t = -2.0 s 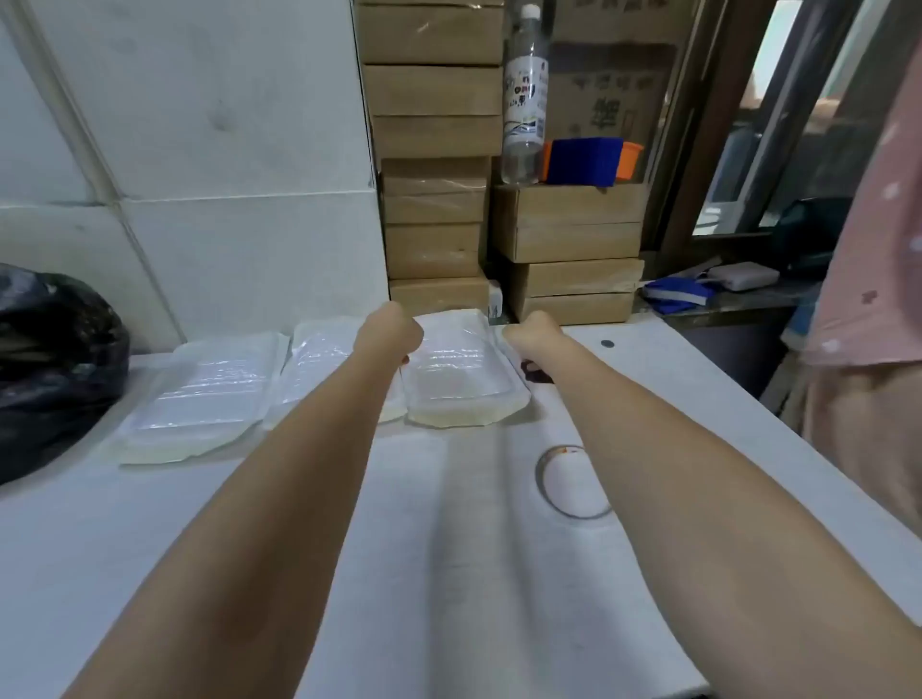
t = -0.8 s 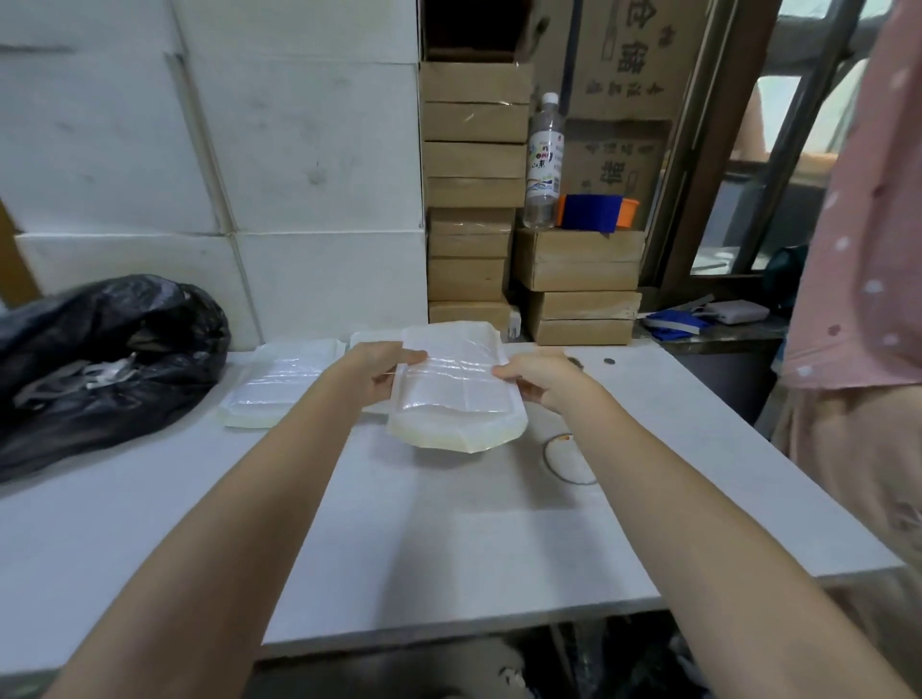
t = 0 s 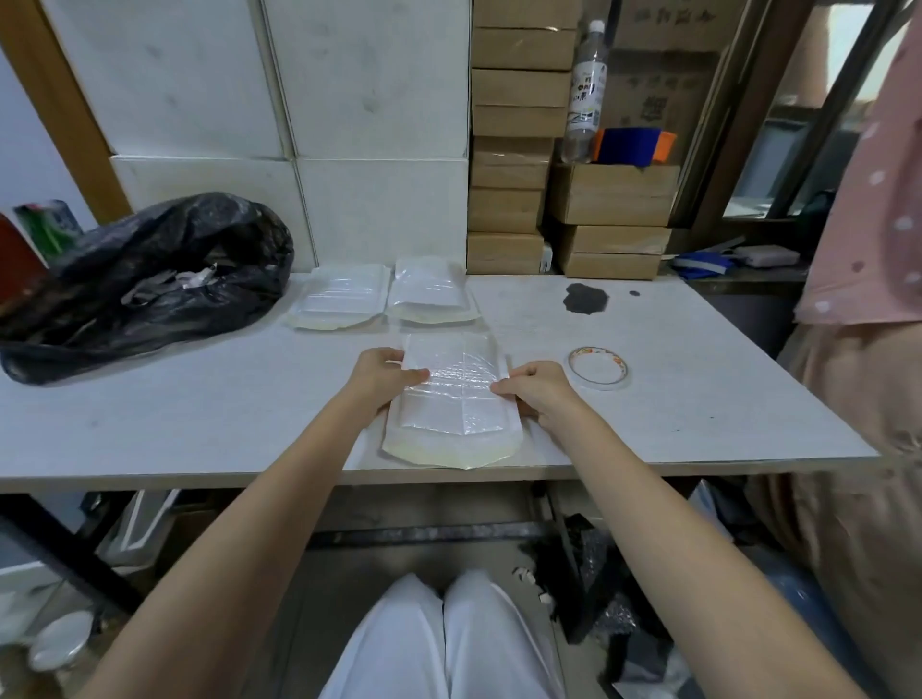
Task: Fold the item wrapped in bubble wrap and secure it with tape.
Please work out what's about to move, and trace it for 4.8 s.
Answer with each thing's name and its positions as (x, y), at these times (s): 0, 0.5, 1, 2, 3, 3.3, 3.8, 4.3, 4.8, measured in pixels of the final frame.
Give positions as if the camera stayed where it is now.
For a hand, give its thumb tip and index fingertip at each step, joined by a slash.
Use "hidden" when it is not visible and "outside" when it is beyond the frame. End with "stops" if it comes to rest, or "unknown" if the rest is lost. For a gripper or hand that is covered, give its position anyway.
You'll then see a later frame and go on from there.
white bubble-wrap mailer: (454, 398) (454, 397) (455, 394) (452, 345) (442, 343) (445, 338) (448, 339) (457, 349) (451, 347)
left hand: (433, 371)/(411, 358) (383, 391)/(414, 354) (411, 417)/(429, 380) (414, 339)/(404, 361) (426, 342)/(407, 307) (469, 387)/(440, 344) (468, 384)/(438, 344) (430, 340)/(401, 326) (419, 342)/(409, 335)
right hand: (491, 391)/(510, 384) (525, 387)/(500, 354) (492, 419)/(477, 377) (487, 343)/(502, 356) (449, 362)/(446, 332) (449, 366)/(446, 326) (464, 386)/(451, 347) (480, 336)/(501, 338) (485, 343)/(485, 340)

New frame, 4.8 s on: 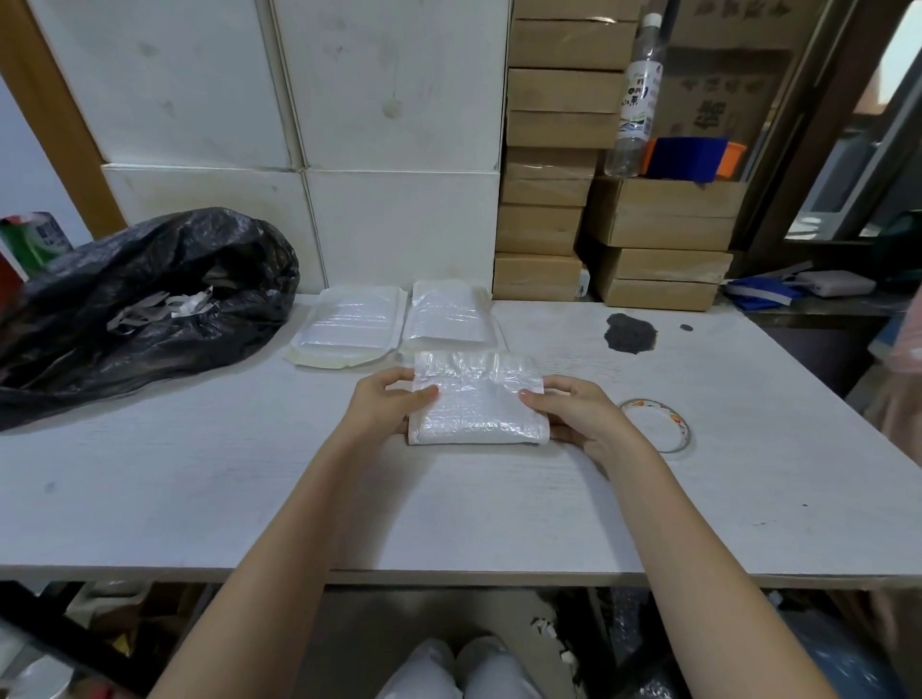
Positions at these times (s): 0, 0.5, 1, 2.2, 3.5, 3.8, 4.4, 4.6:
white bubble-wrap mailer: (477, 399) (480, 414) (479, 415) (477, 413) (486, 410) (480, 417) stops
thin roll of double-sided tape: (654, 427) (654, 427) (654, 427) (654, 427) (517, 357) (486, 366) (478, 387) (476, 388)
left hand: (438, 392)/(427, 382) (420, 408)/(429, 406) (440, 406)/(429, 418) (457, 428)/(453, 424) (471, 413)/(466, 410) (453, 388)/(466, 419) (434, 382)/(468, 408) (434, 373)/(465, 407)
right hand: (518, 396)/(517, 389) (539, 415)/(525, 404) (524, 413)/(521, 414) (487, 424)/(484, 385) (482, 342)/(483, 335) (467, 372)/(463, 366) (465, 365)/(471, 325) (474, 360)/(471, 378)

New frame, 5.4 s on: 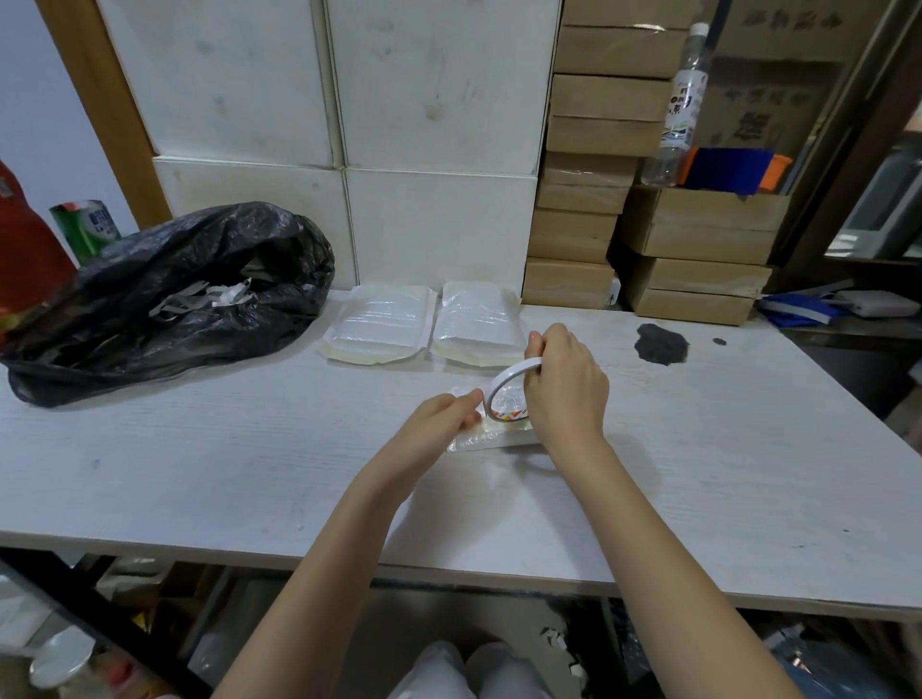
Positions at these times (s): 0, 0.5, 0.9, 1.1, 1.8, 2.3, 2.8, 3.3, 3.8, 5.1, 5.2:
white bubble-wrap mailer: (501, 424) (501, 424) (506, 421) (507, 417) (492, 412) (485, 413) (487, 420) (509, 414) (512, 412) (495, 412) (494, 412)
thin roll of double-sided tape: (517, 389) (512, 391) (520, 388) (520, 374) (543, 389) (535, 386) (518, 372) (568, 367) (597, 380) (603, 444) (606, 442)
left hand: (478, 390)/(484, 424) (475, 393)/(490, 427) (476, 397)/(485, 425) (474, 389)/(483, 416) (461, 387)/(453, 400) (461, 388)/(459, 409) (457, 401)/(472, 392) (452, 403)/(473, 388) (454, 402)/(474, 386) (531, 442)/(536, 391) (532, 442)/(542, 392)
right hand: (542, 331)/(547, 348) (540, 358)/(547, 341) (551, 385)/(544, 380) (548, 353)/(534, 361) (499, 369)/(566, 366) (491, 369)/(562, 364) (470, 370)/(541, 346) (518, 371)/(572, 331) (545, 374)/(595, 354) (547, 401)/(560, 420) (557, 400)/(557, 415)

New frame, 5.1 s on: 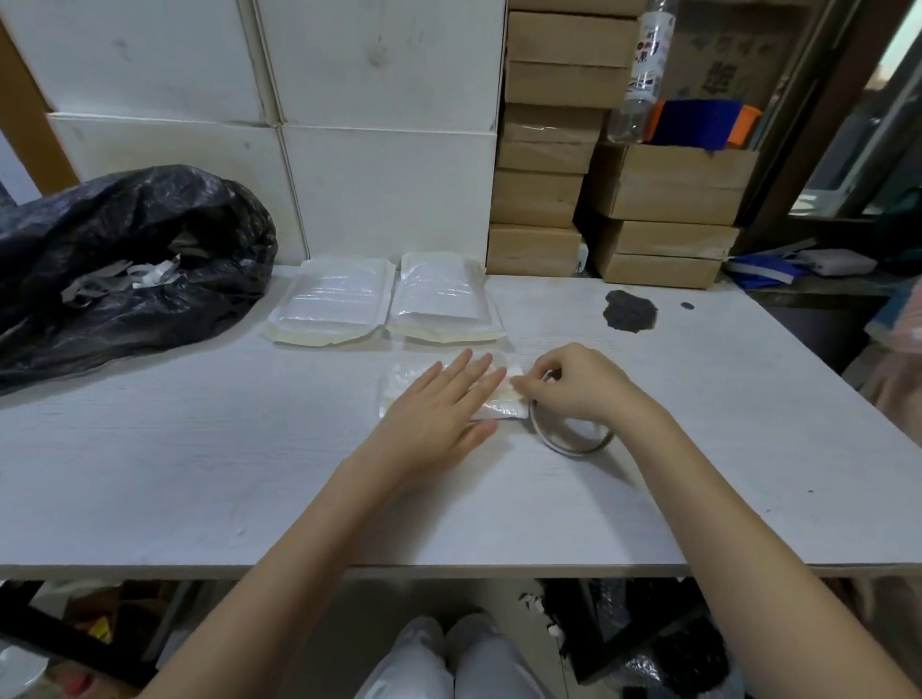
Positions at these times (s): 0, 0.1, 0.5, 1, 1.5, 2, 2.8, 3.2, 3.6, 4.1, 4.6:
thin roll of double-sided tape: (571, 418) (573, 416) (572, 416) (566, 422) (578, 419) (593, 416) (604, 411) stops
left hand: (494, 421)/(500, 366) (495, 421)/(506, 366) (514, 417)/(526, 374) (520, 433)/(511, 392) (523, 419)/(513, 390) (505, 394)/(515, 376) (512, 392)/(494, 342) (499, 410)/(494, 350) (387, 360)/(377, 364) (397, 388)/(401, 399) (393, 391)/(406, 390)
right hand: (511, 376)/(526, 395) (521, 374)/(522, 390) (519, 381)/(521, 388) (521, 385)/(521, 391) (547, 342)/(540, 346) (556, 381)/(559, 359) (561, 384)/(568, 387) (500, 381)/(491, 390) (473, 375)/(486, 380) (398, 381)/(395, 380) (401, 378)/(407, 388)

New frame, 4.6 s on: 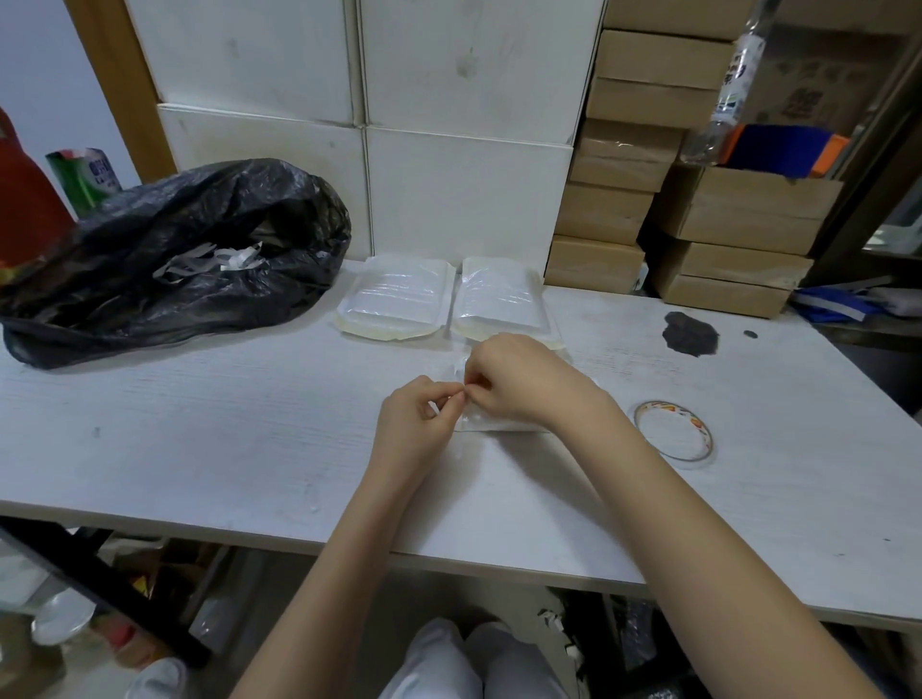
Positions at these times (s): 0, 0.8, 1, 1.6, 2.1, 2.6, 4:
left hand: (460, 392)/(473, 391) (462, 390)/(471, 389) (459, 384)/(472, 401) (466, 389)/(474, 399) (460, 394)/(445, 417) (460, 392)/(465, 398) (456, 391)/(459, 399)
right hand: (472, 379)/(475, 390) (473, 383)/(476, 392) (478, 382)/(475, 388) (470, 393)/(473, 397) (474, 402)/(464, 400) (467, 392)/(472, 397) (674, 389)/(674, 386)

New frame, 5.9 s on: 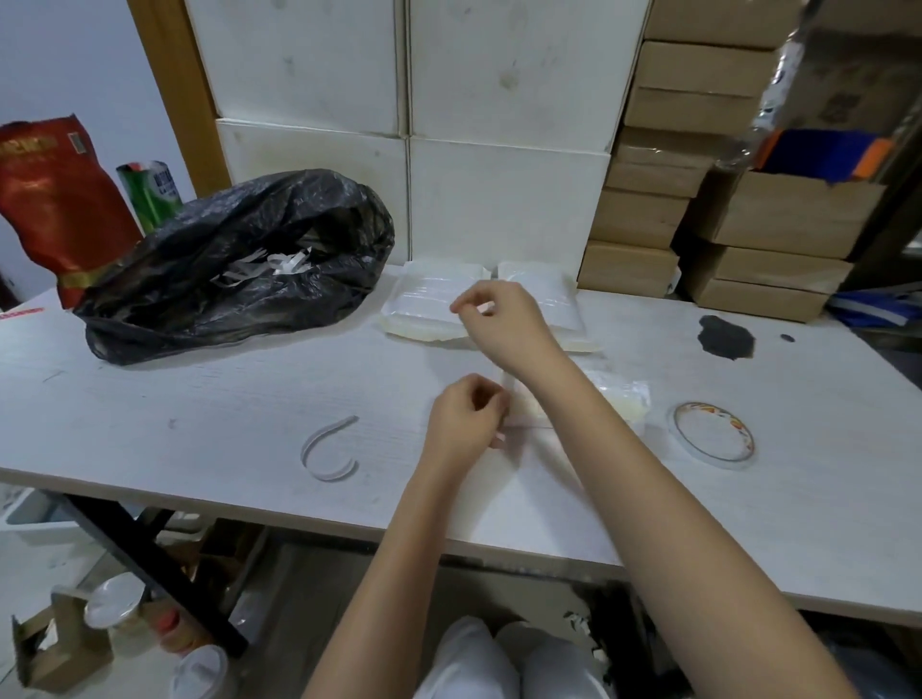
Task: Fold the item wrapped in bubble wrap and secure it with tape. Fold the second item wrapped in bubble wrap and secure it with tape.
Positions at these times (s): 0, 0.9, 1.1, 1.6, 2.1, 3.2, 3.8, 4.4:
white bubble-wrap mailer: (579, 398) (581, 408) (582, 414) (572, 427) (557, 432) (587, 436) (671, 391) (645, 310)
left hand: (499, 395)/(503, 402) (511, 369)/(537, 401) (522, 381)/(513, 421) (504, 395)/(500, 419) (507, 401)/(502, 420) (584, 472)/(557, 399) (640, 397)/(648, 356) (638, 326)/(629, 296)
right hand: (467, 306)/(452, 315) (634, 394)/(662, 424) (636, 395)/(661, 426) (632, 404)/(643, 419) (561, 404)/(573, 378) (606, 456)/(599, 401) (702, 399)/(693, 373) (657, 314)/(669, 304)

